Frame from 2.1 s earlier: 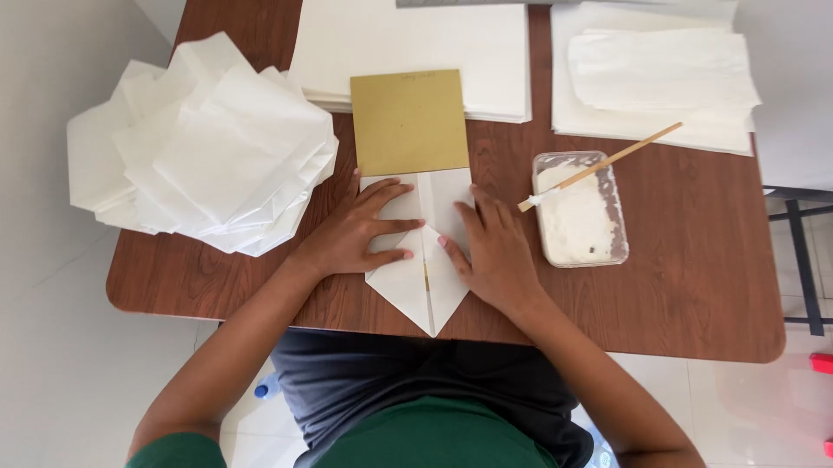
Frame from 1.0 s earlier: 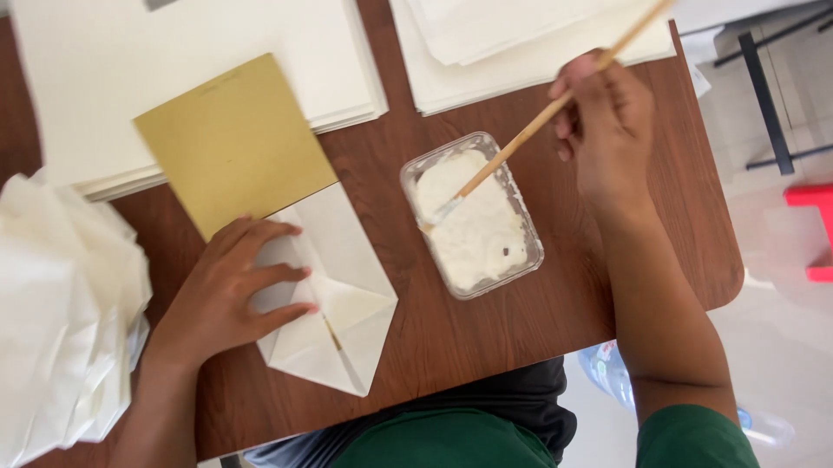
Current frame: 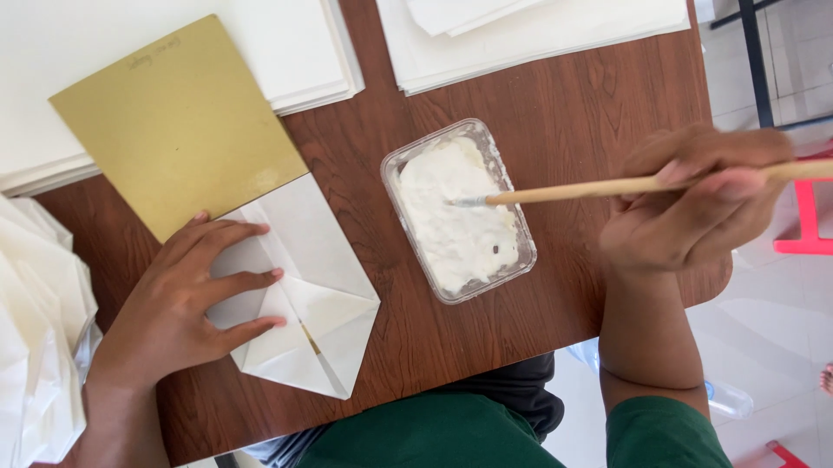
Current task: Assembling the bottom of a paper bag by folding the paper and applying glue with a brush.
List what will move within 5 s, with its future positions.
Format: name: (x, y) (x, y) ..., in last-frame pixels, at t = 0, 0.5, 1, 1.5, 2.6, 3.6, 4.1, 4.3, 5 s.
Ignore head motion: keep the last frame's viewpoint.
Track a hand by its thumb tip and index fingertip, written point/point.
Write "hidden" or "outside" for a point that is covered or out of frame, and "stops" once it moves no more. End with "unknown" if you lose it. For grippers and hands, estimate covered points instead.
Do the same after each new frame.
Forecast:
wooden glue brush: (625, 186) (635, 139) (339, 267) (324, 337) (318, 358) (319, 371) (316, 372) (324, 358) (343, 323)
left hand: (283, 320)/(275, 282) (267, 341)/(269, 289) (298, 322)/(265, 290) (293, 333)/(271, 287) (284, 359)/(273, 276) (282, 359)/(273, 278) (284, 356)/(274, 277) (284, 359)/(273, 279) (281, 363)/(272, 278)
right hand: (747, 177)/(684, 160) (754, 164)/(702, 157) (419, 203)/(423, 196) (443, 362)/(441, 322) (419, 393)/(424, 345) (390, 390)/(404, 355) (415, 394)/(410, 355) (410, 380)/(413, 341) (428, 333)/(422, 301)

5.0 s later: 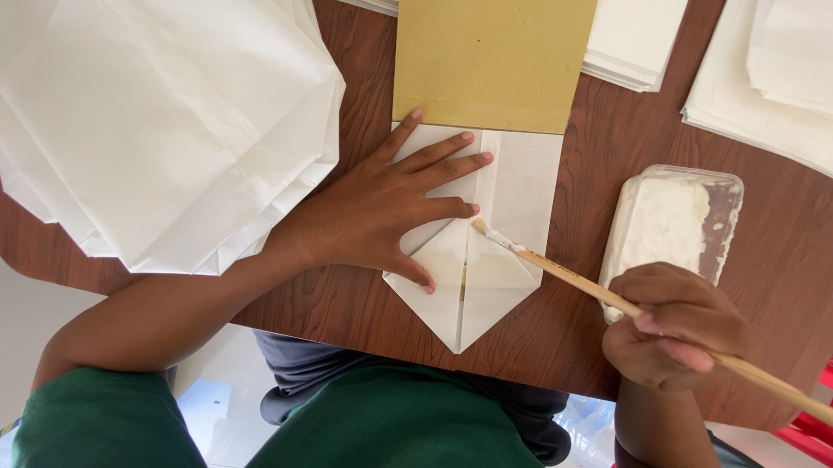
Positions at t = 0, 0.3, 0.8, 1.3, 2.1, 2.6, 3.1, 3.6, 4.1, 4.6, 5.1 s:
wooden glue brush: (627, 308) (638, 311) (652, 279) (623, 324) (638, 293) (645, 319) (636, 271) (639, 293) (657, 308) (641, 328) (635, 322)
left hand: (432, 293)/(473, 213) (433, 294)/(474, 212) (434, 294)/(474, 213) (434, 292)/(473, 214) (437, 294)/(475, 216) (433, 292)/(473, 212) (433, 294)/(493, 191) (437, 296)/(494, 188) stops
right hand: (701, 361)/(648, 320) (730, 362)/(679, 324) (744, 293)/(707, 284) (682, 377)/(631, 331) (712, 335)/(646, 301) (720, 357)/(656, 320) (692, 286)/(652, 268) (696, 327)/(672, 299) (768, 358)/(721, 321) (740, 391)/(694, 341) (694, 343)/(677, 331)

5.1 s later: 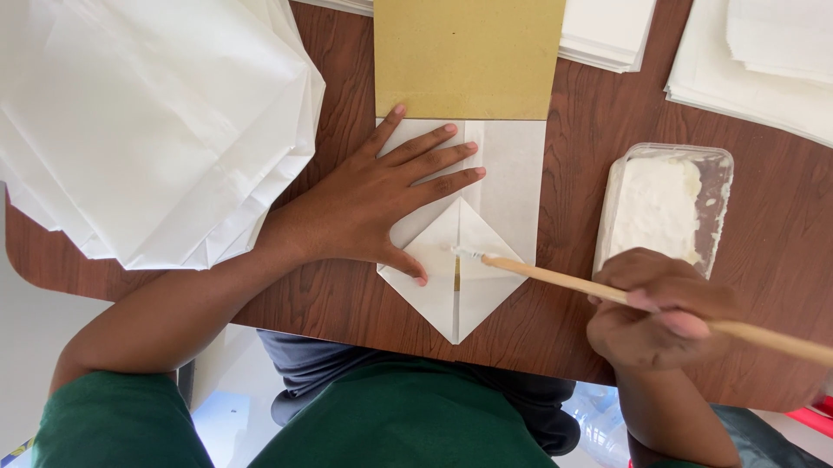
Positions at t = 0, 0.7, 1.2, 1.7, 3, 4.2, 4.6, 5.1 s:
wooden glue brush: (625, 298) (613, 303) (631, 299) (707, 257) (716, 205) (695, 216) stops
left hand: (430, 288)/(482, 171) (432, 288)/(483, 173) (430, 286)/(483, 173) (435, 286)/(483, 185) (442, 243)/(429, 230) (394, 243)/(391, 245) (416, 243)/(389, 248) (413, 243)/(408, 235)
right hand: (684, 313)/(666, 303) (696, 364)/(646, 320) (707, 352)/(653, 311) outside/(763, 278) (776, 161)/(760, 175) (484, 247)/(469, 240) (468, 254)/(458, 259) (465, 242)/(466, 233)

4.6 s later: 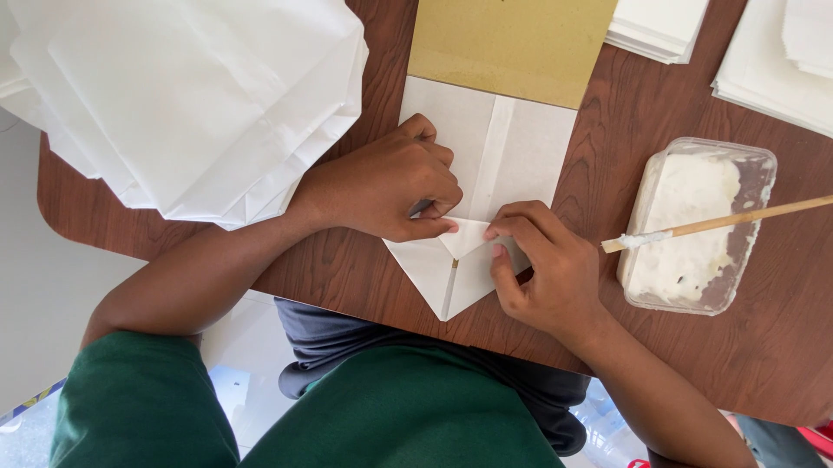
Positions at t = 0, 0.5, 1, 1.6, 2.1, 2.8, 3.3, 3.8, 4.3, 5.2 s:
white paper bag with cardboard insert: (476, 192) (478, 194) (476, 193) (476, 192) (476, 191) (479, 194) (477, 200) (486, 195) (489, 202) (489, 208)
left hand: (447, 222)/(420, 224) (445, 221)/(442, 212) (447, 241)/(447, 216) (448, 238)/(454, 215) (451, 250)/(462, 222) (455, 245)/(464, 237) (454, 280)/(453, 279) (431, 271)/(446, 276) (445, 277)/(460, 285) (444, 290)/(451, 304)
right hand: (499, 237)/(489, 241) (497, 225)/(499, 215) (498, 230)/(468, 249) (493, 232)/(485, 219) (465, 269)/(476, 251) (451, 330)/(471, 331) (477, 282)/(476, 270) (504, 308)/(502, 308) (507, 294)/(511, 299) (516, 302)/(518, 317)

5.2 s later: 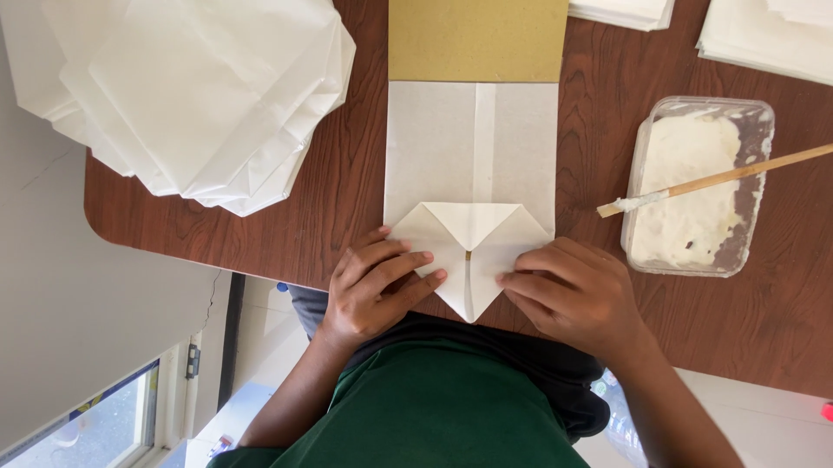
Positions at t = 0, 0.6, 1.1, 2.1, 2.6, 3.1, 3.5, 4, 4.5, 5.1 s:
left hand: (431, 264)/(439, 277) (438, 288)/(440, 285) (445, 281)/(444, 281) (449, 248)/(443, 248) (440, 251)/(450, 251) (423, 283)/(438, 254) (420, 287)/(441, 259) (421, 288)/(439, 256) (421, 291)/(440, 259) (425, 278)/(439, 247)
right hand: (502, 272)/(505, 286) (487, 283)/(486, 291) (487, 277)/(490, 280) (476, 255)/(486, 261) (480, 257)/(500, 257) (490, 272)/(502, 250) (489, 279)/(496, 255) (478, 272)/(497, 247) (458, 256)/(491, 240) (457, 269)/(477, 251)

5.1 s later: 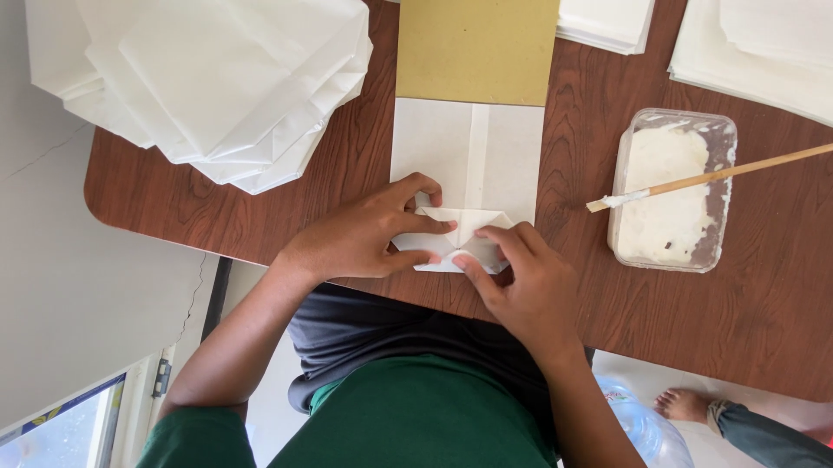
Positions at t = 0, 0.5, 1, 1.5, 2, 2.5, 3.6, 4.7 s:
wooden glue brush: (711, 177) (711, 177) (711, 177) (711, 177) (711, 177) (711, 177) outside (827, 216)
white paper bag with cardboard insert: (465, 190) (467, 195) (469, 193) (476, 161) stops
left hand: (431, 263)/(445, 235) (449, 242)/(434, 204) (452, 218)/(421, 155) (456, 186)/(438, 134) (463, 208)/(471, 155) (467, 203)/(479, 159) (479, 205)/(485, 163) (441, 218)/(461, 183)
right hand: (461, 257)/(481, 240) (468, 276)/(500, 259) (473, 279)/(520, 222) (489, 252)/(520, 200) (537, 310)/(505, 302) (776, 162)/(732, 192) outside outside

